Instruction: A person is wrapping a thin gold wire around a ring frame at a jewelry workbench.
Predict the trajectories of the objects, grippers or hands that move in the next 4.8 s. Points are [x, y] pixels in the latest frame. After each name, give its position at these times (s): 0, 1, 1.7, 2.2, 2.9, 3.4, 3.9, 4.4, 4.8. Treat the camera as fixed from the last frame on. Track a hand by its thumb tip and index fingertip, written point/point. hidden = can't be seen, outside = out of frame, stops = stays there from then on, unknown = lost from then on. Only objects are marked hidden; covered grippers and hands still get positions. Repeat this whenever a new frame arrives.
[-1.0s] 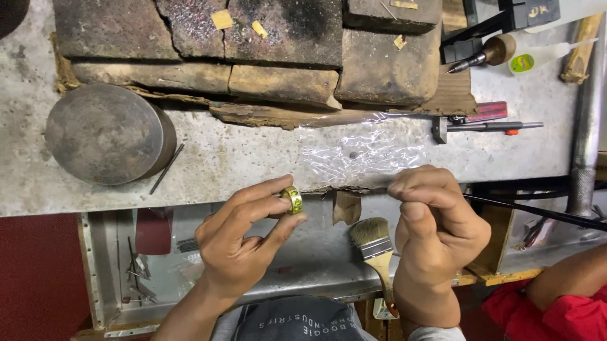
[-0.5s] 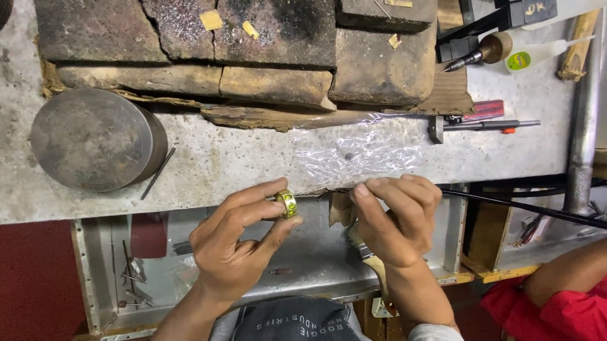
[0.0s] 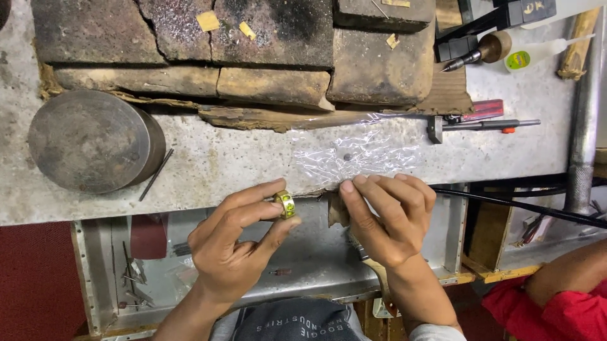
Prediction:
left hand: [297, 219]/[279, 209] [299, 217]/[275, 191] [300, 219]/[276, 192] stops
right hand: [347, 184]/[342, 186] [391, 204]/[388, 198] [352, 226]/[345, 218] [348, 224]/[343, 217] [344, 225]/[340, 218] [348, 226]/[343, 219] [363, 188]/[362, 188] [352, 181]/[347, 183] [390, 204]/[386, 194]

